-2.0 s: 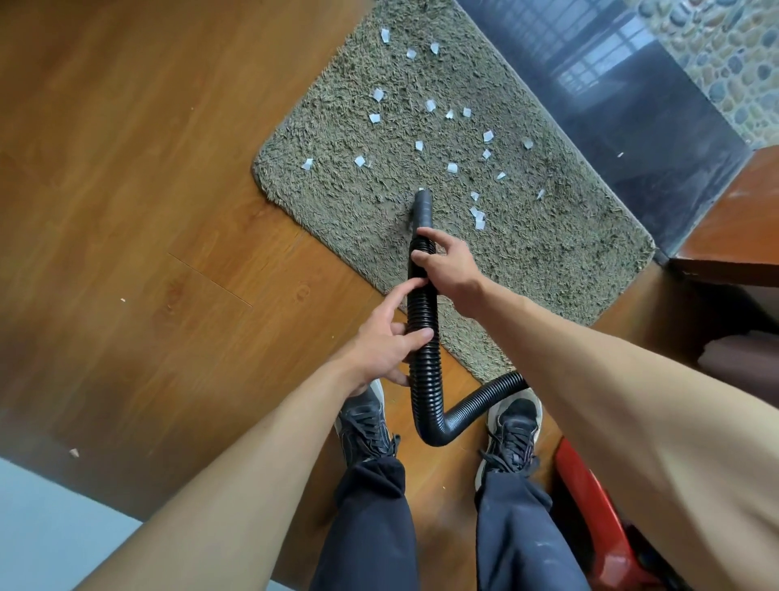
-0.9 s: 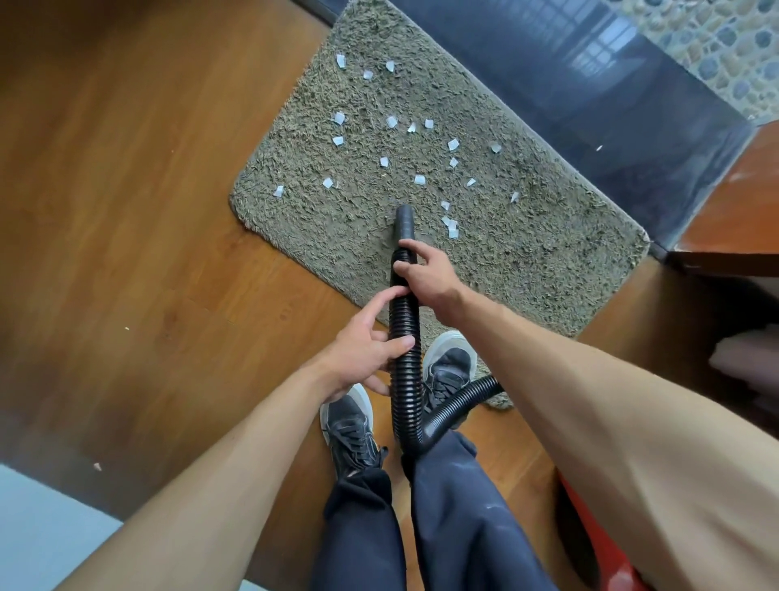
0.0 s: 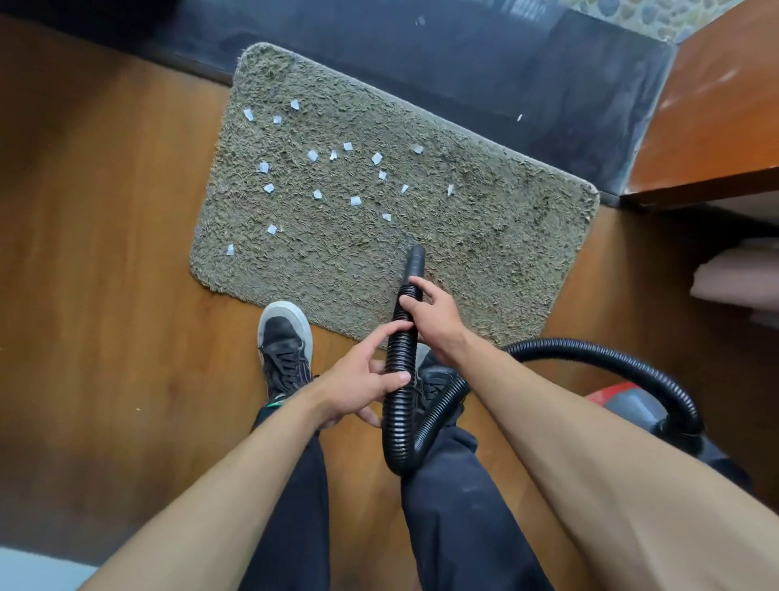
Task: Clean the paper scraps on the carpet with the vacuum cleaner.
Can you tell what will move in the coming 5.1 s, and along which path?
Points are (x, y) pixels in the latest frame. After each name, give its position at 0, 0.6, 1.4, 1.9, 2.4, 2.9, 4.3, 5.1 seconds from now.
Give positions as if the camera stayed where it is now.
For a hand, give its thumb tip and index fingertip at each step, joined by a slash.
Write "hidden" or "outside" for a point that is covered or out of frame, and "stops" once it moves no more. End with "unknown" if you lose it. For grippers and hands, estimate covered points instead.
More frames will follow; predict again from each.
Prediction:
black ribbed vacuum hose: (399, 375) (381, 359) (340, 333) (352, 330) (360, 303) (380, 326) (390, 278) (352, 280)
left hand: (408, 376)/(414, 324) (385, 359)/(395, 309) (341, 330)/(340, 279) (355, 325)/(352, 276) (363, 299)/(364, 250) (385, 321)/(391, 270) (396, 271)/(407, 221) (352, 277)/(352, 225)
right hand: (401, 302)/(406, 279) (384, 284)/(394, 263) (332, 258)/(337, 236) (347, 256)/(348, 233) (354, 227)/(359, 206) (379, 250)/(386, 227) (392, 204)/(397, 182) (346, 210)/(346, 189)

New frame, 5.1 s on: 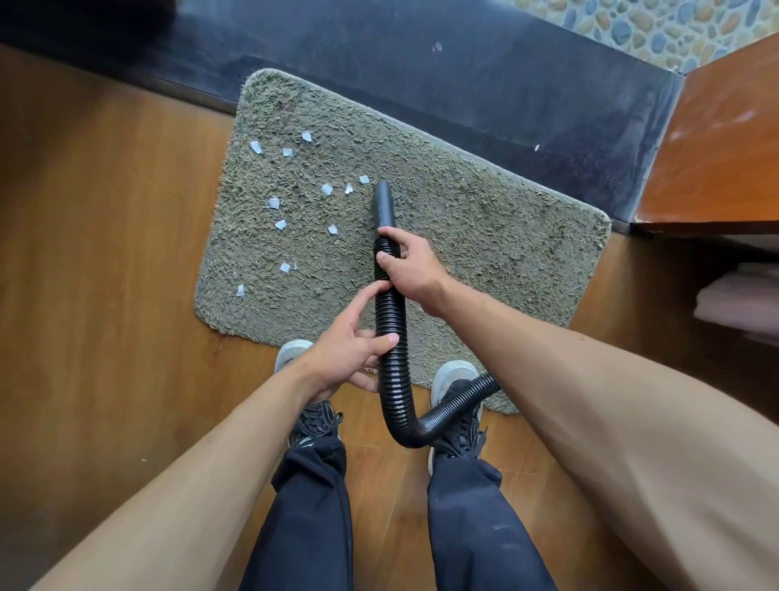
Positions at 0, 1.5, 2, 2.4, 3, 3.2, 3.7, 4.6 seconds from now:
black ribbed vacuum hose: (392, 336) (324, 311) (313, 302) (292, 311) (265, 313) (259, 310) (278, 295) (282, 388)
left hand: (399, 340)/(395, 284) (319, 309)/(310, 251) (310, 299)/(302, 241) (289, 310)/(280, 251) (258, 311)/(241, 251) (250, 305)/(231, 247) (265, 286)/(246, 225) (283, 391)/(260, 330)
right hand: (378, 258)/(374, 233) (300, 226)/(299, 202) (281, 218)/(286, 192) (276, 232)/(279, 201) (237, 231)/(236, 202) (233, 228)/(229, 200) (238, 204)/(239, 178) (256, 306)/(253, 275)

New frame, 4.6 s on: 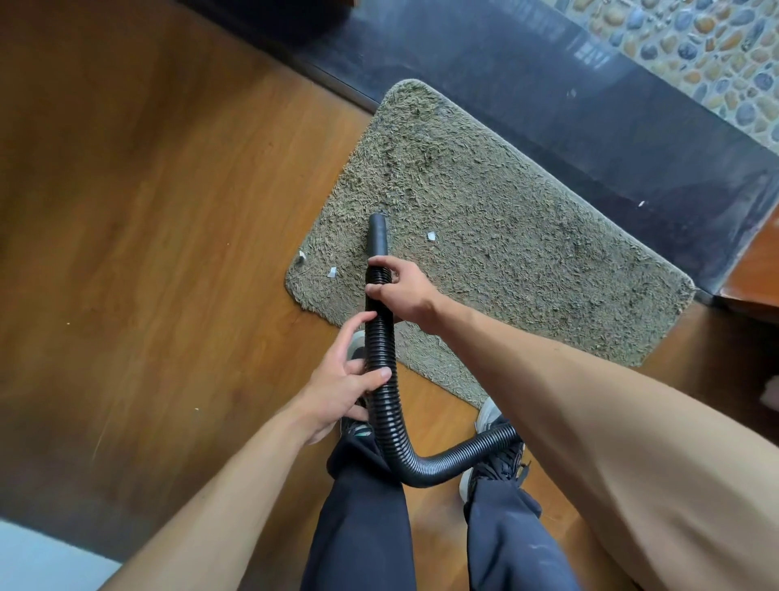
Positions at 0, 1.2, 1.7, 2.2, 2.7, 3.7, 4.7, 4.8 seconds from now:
black ribbed vacuum hose: (381, 370) (441, 414) (392, 433) (377, 423) (379, 421) (310, 430) (320, 433) (324, 432)
left hand: (391, 374)/(383, 312) (456, 411)/(455, 351) (403, 437)/(391, 378) (383, 426)/(373, 367) (383, 422)/(376, 363) (308, 434)/(293, 376) (318, 434)/(308, 375) (322, 433)/(313, 373)
right hand: (367, 289)/(366, 261) (440, 323)/(438, 295) (379, 348)/(377, 319) (370, 338)/(366, 309) (373, 334)/(371, 307) (299, 345)/(297, 318) (309, 348)/(307, 320) (312, 348)/(309, 319)

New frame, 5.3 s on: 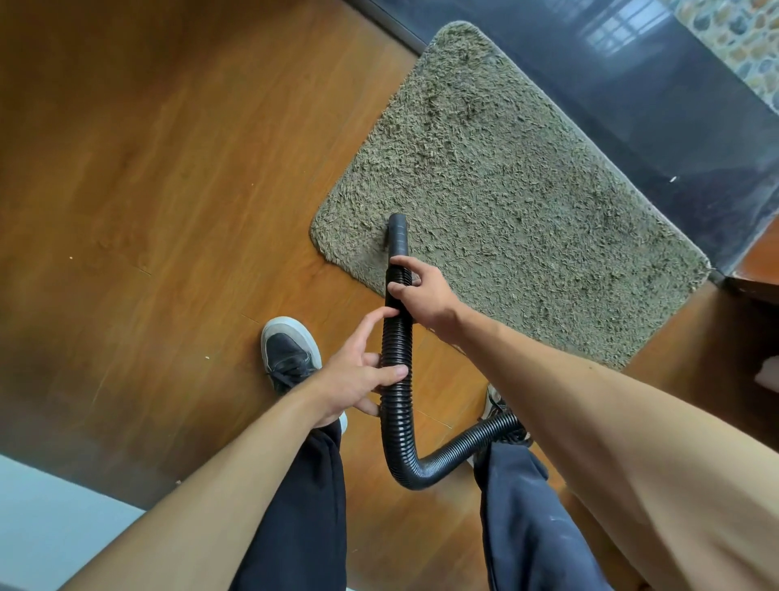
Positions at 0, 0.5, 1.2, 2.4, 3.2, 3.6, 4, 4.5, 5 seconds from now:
black ribbed vacuum hose: (396, 372) (449, 364) (514, 366) (614, 410) outside outside outside outside outside
left hand: (407, 368)/(403, 311) (468, 352)/(473, 297) (545, 350)/(558, 300) (647, 432)/(705, 376) outside outside outside outside outside
right hand: (388, 287)/(387, 259) (454, 274)/(453, 248) (537, 278)/(540, 253) (663, 329)/(689, 304) outside outside outside outside outside

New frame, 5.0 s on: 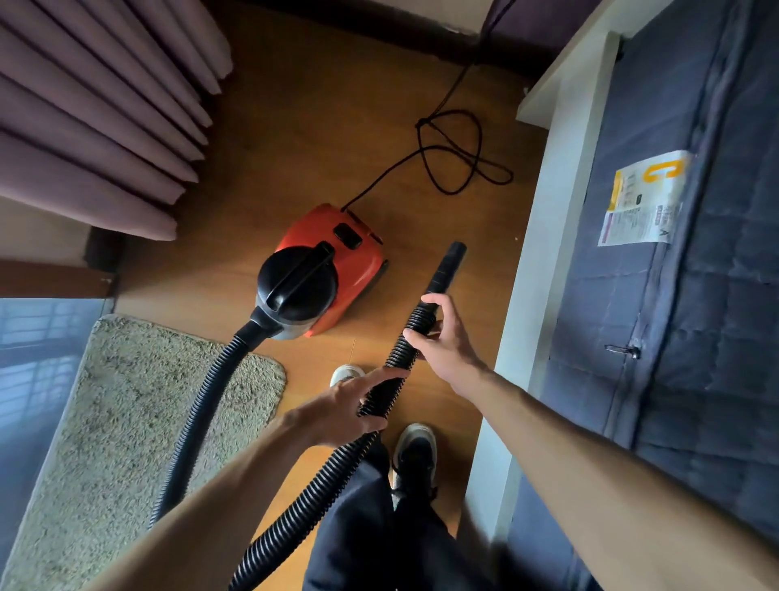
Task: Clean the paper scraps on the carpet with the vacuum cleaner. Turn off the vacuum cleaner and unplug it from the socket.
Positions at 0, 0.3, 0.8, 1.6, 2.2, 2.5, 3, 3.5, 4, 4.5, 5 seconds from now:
black ribbed vacuum hose: (363, 426) (348, 412) (358, 394) (383, 365) (392, 355) (388, 365) (388, 376) (388, 379) (393, 388) (393, 406) (398, 412)
left hand: (385, 421)/(409, 367) (374, 401)/(394, 358) (379, 378)/(395, 350) (399, 362)/(408, 334) (410, 357)/(408, 327) (409, 357)/(407, 326) (407, 360)/(406, 329) (404, 354)/(395, 329) (416, 375)/(411, 340) (413, 394)/(409, 358) (406, 394)/(408, 362)
right hand: (406, 332)/(420, 300) (398, 327)/(412, 301) (397, 325)/(406, 306) (424, 284)/(435, 265) (453, 207)/(462, 187) (386, 245)/(387, 222) (362, 271)/(351, 234) (357, 278)/(344, 240) (397, 323)/(399, 299) (400, 341)/(399, 312) (405, 344)/(405, 320)

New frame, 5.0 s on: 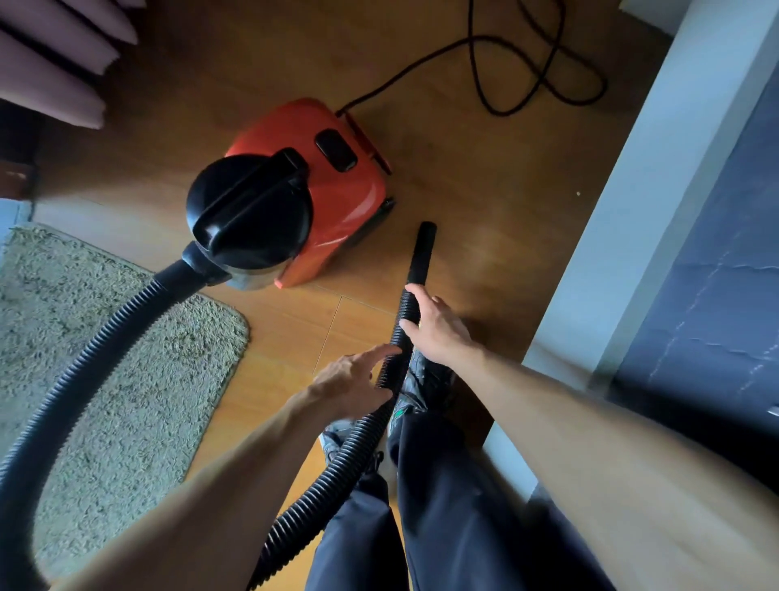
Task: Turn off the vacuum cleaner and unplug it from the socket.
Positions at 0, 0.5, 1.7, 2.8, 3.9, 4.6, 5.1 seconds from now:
black ribbed vacuum hose: (377, 408) (461, 203) stops
black power cord with plug: (516, 49) (516, 49) (516, 49) (516, 49) outside outside outside
left hand: (391, 388)/(400, 343) (340, 309)/(307, 132) unknown
right hand: (401, 318)/(406, 285) (455, 273)/(479, 152) unknown

